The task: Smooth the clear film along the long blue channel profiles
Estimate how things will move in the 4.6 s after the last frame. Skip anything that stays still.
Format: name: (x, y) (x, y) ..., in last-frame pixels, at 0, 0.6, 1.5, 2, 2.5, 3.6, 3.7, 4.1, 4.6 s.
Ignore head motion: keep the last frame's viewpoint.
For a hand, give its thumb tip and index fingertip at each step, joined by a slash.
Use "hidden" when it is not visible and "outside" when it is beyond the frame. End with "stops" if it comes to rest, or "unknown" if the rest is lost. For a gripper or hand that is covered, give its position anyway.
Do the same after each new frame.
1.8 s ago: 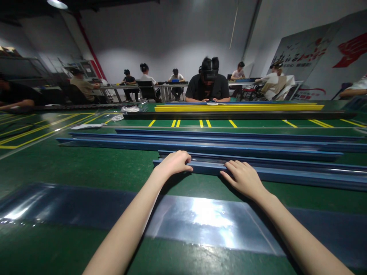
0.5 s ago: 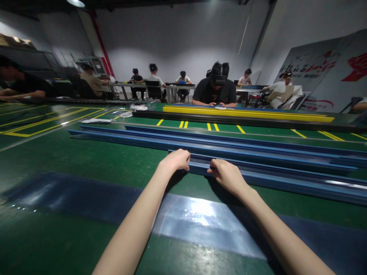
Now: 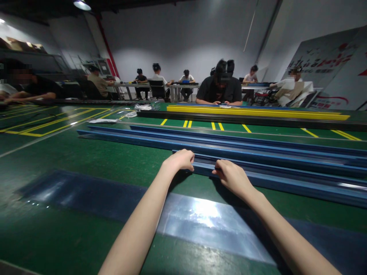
long blue channel profile: (284, 179) (276, 180) (268, 178) (260, 177) (258, 176) (300, 184) (304, 184) (314, 186) (315, 186)
left hand: (192, 171)/(190, 166) (192, 171)/(188, 167) (177, 170)/(178, 165) (180, 171)/(179, 164) (177, 169)/(175, 161) (228, 164)/(224, 161) (234, 164)/(230, 163) (242, 162)/(236, 164) (235, 160)/(230, 163)
right hand: (215, 171)/(216, 172) (213, 172)/(214, 171) (210, 173)/(209, 171) (205, 172)/(206, 172) (194, 171)/(196, 170) (246, 169)/(244, 164) (246, 169)/(244, 164) (259, 169)/(254, 165) (268, 179)/(264, 167)

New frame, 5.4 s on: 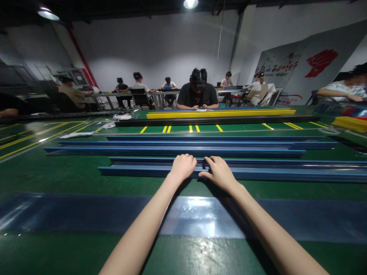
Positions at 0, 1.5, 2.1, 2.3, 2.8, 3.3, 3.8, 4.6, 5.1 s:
long blue channel profile: (244, 170) (221, 162) (214, 158) (213, 156) (214, 153) (217, 154) (214, 155) (207, 159) (207, 159)
left hand: (193, 160)/(190, 163) (161, 151)/(162, 152) (161, 148)/(162, 149) (161, 146)/(162, 147) (160, 144)/(161, 146) (161, 144)/(161, 147) (163, 144)/(161, 147) (195, 139)/(193, 133) (194, 141)/(195, 131)
right hand: (200, 174)/(204, 159) (220, 165)/(225, 155) (218, 159)/(222, 148) (216, 156)/(220, 147) (214, 152)/(218, 144) (215, 154)/(219, 145) (217, 151)/(219, 146) (210, 140)/(210, 133) (212, 142)/(209, 135)

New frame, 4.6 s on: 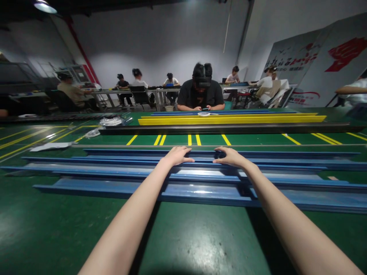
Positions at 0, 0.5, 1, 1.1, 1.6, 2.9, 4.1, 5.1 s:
long blue channel profile: (218, 156) (217, 155) (216, 151) (216, 148) (218, 145) (213, 224) (206, 217) (210, 213)
left hand: (194, 160)/(191, 149) (193, 162)/(194, 146) (187, 159)/(189, 143) (187, 155)/(189, 138) (188, 163)/(188, 131) (164, 238)/(167, 195) (164, 229)/(157, 196) (159, 219)/(153, 186)
right hand: (214, 160)/(214, 150) (217, 163)/(213, 151) (216, 159)/(214, 143) (217, 156)/(215, 139) (238, 157)/(230, 129) (215, 240)/(209, 202) (206, 232)/(217, 206) (196, 227)/(211, 201)

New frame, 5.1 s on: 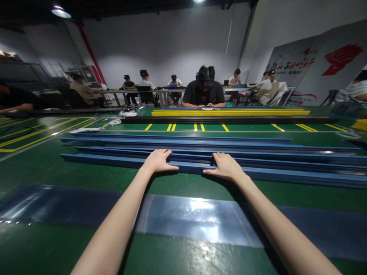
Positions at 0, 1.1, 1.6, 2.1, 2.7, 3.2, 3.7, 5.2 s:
long blue channel profile: (212, 168) (216, 170) (215, 169) (196, 169) (177, 168) (166, 166) (160, 165) (155, 163)
left hand: (178, 169)/(172, 153) (206, 157)/(202, 160) (204, 156)/(200, 160) (184, 151)/(183, 158) (203, 157)/(200, 161) (197, 154)/(194, 161) (195, 153)/(192, 158) (192, 152)/(190, 158)
right hand: (204, 171)/(213, 161) (203, 174)/(212, 161) (209, 175)/(212, 158) (237, 177)/(233, 158) (207, 176)/(207, 159) (233, 176)/(228, 159) (231, 172)/(229, 160) (230, 175)/(228, 156)

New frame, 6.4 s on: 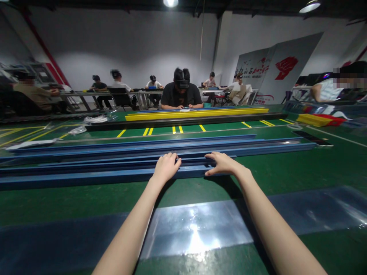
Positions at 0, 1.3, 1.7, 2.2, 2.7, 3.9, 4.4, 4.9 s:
long clear plastic film: (178, 231) (178, 231) (178, 231) (178, 231) (177, 226) (174, 183) (173, 181) (173, 178)
left hand: (180, 159)/(177, 161) (179, 160)/(179, 159) (195, 185)/(193, 184) (195, 223)/(192, 204) (196, 213)/(194, 206) (182, 165)/(190, 162) (185, 162)/(189, 159) (189, 164)/(191, 163)
right hand: (206, 175)/(204, 156) (208, 176)/(207, 158) (209, 176)/(208, 158) (209, 177)/(207, 158) (210, 176)/(207, 158) (196, 182)/(192, 177) (197, 182)/(195, 165) (203, 177)/(202, 160)

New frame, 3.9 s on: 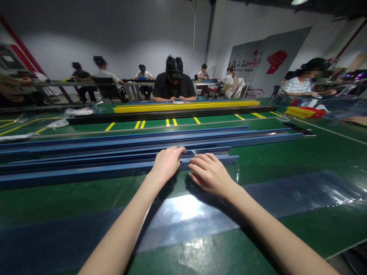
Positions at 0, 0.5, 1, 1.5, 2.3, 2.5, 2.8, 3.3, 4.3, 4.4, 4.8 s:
long clear plastic film: (169, 176) (168, 173) (168, 171) (167, 165) (166, 165) (165, 164) (165, 163) stops
left hand: (177, 157)/(185, 154) (181, 153)/(184, 151) (185, 155)/(186, 154) (185, 158)/(186, 155) (193, 161)/(185, 150) (194, 163)/(186, 150) (194, 163)/(187, 150) (193, 161)/(188, 151) (191, 158)/(188, 155) (188, 155)/(184, 156) (188, 154)/(183, 155)
right hand: (192, 173)/(188, 168) (193, 174)/(190, 156) (199, 168)/(197, 152) (215, 155)/(215, 149) (214, 153)/(214, 150) (219, 151)/(222, 152) (214, 154)/(217, 152) (218, 152)/(221, 151) (213, 151)/(216, 152) (217, 150)/(220, 152) (207, 157)/(210, 153)

